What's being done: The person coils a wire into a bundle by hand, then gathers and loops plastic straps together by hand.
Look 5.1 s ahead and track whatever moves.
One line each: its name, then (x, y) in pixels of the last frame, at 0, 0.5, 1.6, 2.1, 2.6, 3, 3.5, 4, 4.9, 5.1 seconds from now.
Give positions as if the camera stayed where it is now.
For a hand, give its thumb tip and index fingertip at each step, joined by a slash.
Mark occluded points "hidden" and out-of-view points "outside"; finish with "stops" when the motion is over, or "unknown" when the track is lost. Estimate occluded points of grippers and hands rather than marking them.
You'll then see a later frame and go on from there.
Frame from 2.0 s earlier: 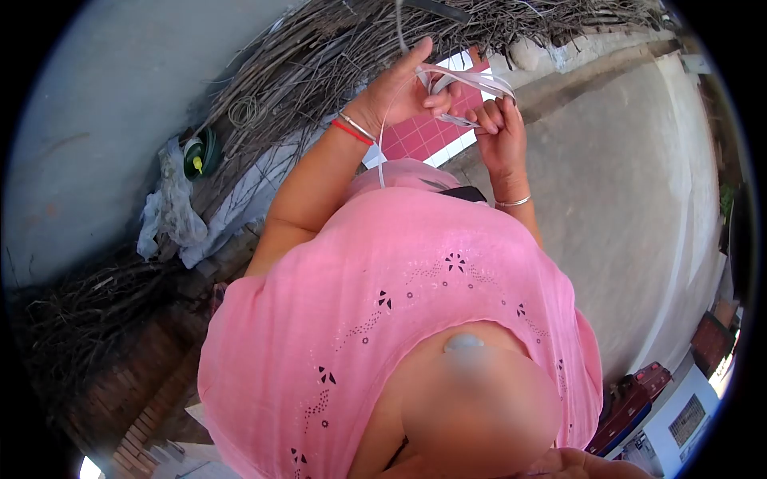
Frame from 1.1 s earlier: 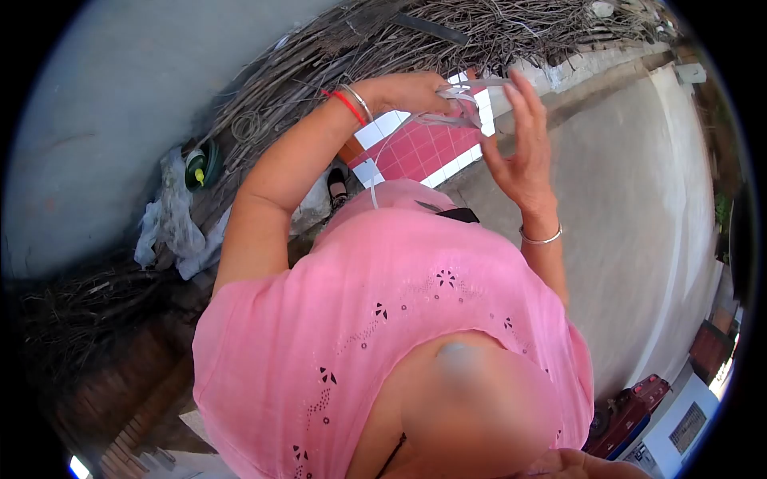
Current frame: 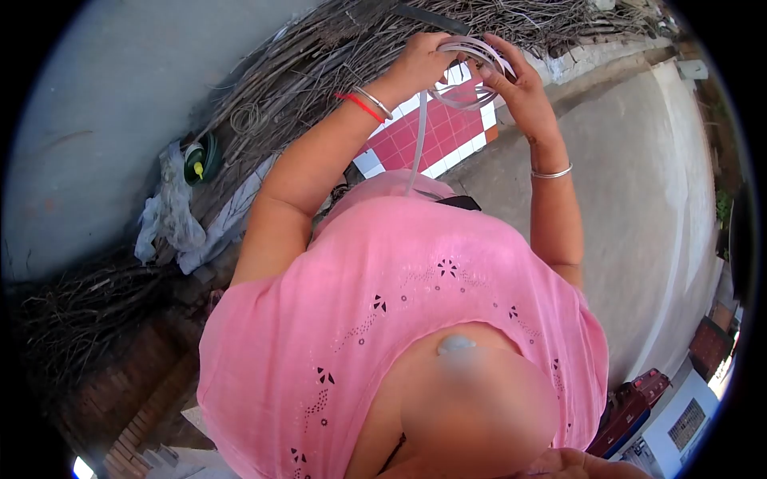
white plastic strap bundle: (469, 69) (459, 92) (428, 80) (446, 112) (400, 36) (434, 40) (421, 69) (430, 91) (455, 83) (456, 86)
left hand: (461, 60)/(464, 56) (470, 90)/(473, 64) (426, 49)/(412, 67) (455, 89)/(437, 92) (349, 12)/(373, 33) (412, 24)/(413, 47) (413, 45)/(410, 52) (416, 64)/(411, 72) (439, 81)/(429, 70) (435, 84)/(429, 83)
right hand: (481, 70)/(481, 41) (470, 74)/(463, 57) (437, 110)/(442, 126) (488, 101)/(498, 95) (450, 125)/(452, 117) (448, 59)/(435, 54) (431, 89)/(436, 108) (444, 118)/(441, 109) (486, 85)/(484, 98) (482, 83)/(485, 96)

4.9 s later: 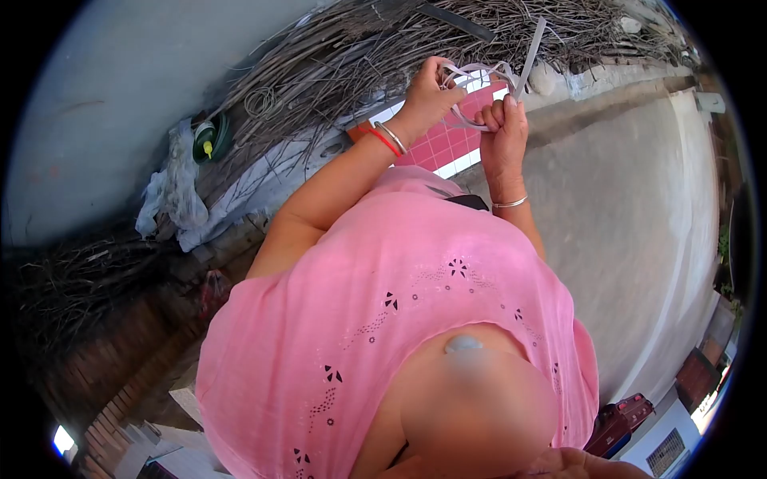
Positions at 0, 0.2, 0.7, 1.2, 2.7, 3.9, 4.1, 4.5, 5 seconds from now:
white plastic strap bundle: (479, 91) (480, 94) (478, 97) (512, 89) (475, 120) (471, 99) (470, 96) (489, 123) (486, 121)
left hand: (463, 87)/(454, 74) (459, 90)/(452, 87) (452, 80)/(456, 90) (495, 124)/(498, 100) (467, 80)/(465, 107) (459, 63)/(454, 84) (453, 62)/(453, 84) (477, 90)/(474, 110) (480, 91)/(476, 114)
right hand: (510, 97)/(506, 110) (507, 94)/(508, 108) (514, 94)/(512, 110) (536, 92)/(523, 84) (514, 63)/(498, 54) (504, 83)/(489, 77) (500, 88)/(484, 85) (519, 69)/(512, 78) (519, 60)/(510, 64)

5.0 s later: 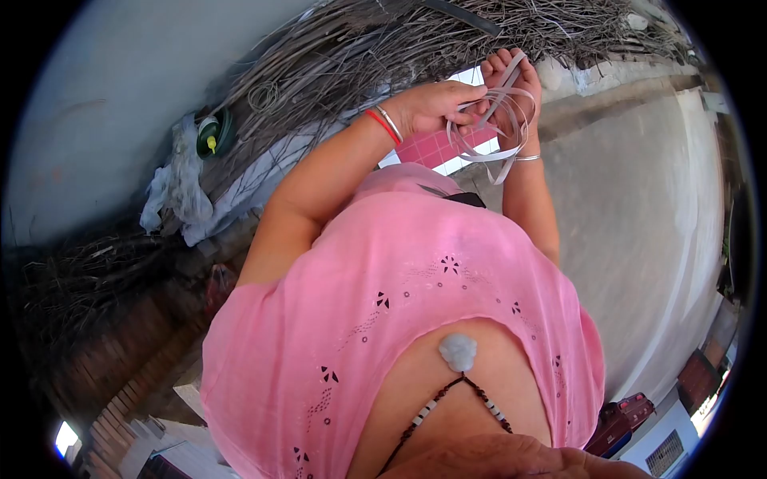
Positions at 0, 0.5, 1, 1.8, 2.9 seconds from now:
white plastic strap bundle: (491, 119) (452, 76) (429, 58) (424, 82) (416, 99)
left hand: (486, 87)/(482, 111) (434, 60)/(448, 78) (412, 66)/(423, 79) (407, 78)/(397, 81) (399, 74)/(405, 93)
right hand: (525, 56)/(517, 60) (480, 73)/(469, 73) (422, 84)/(417, 84) (438, 86)/(432, 76) (449, 75)/(437, 52)

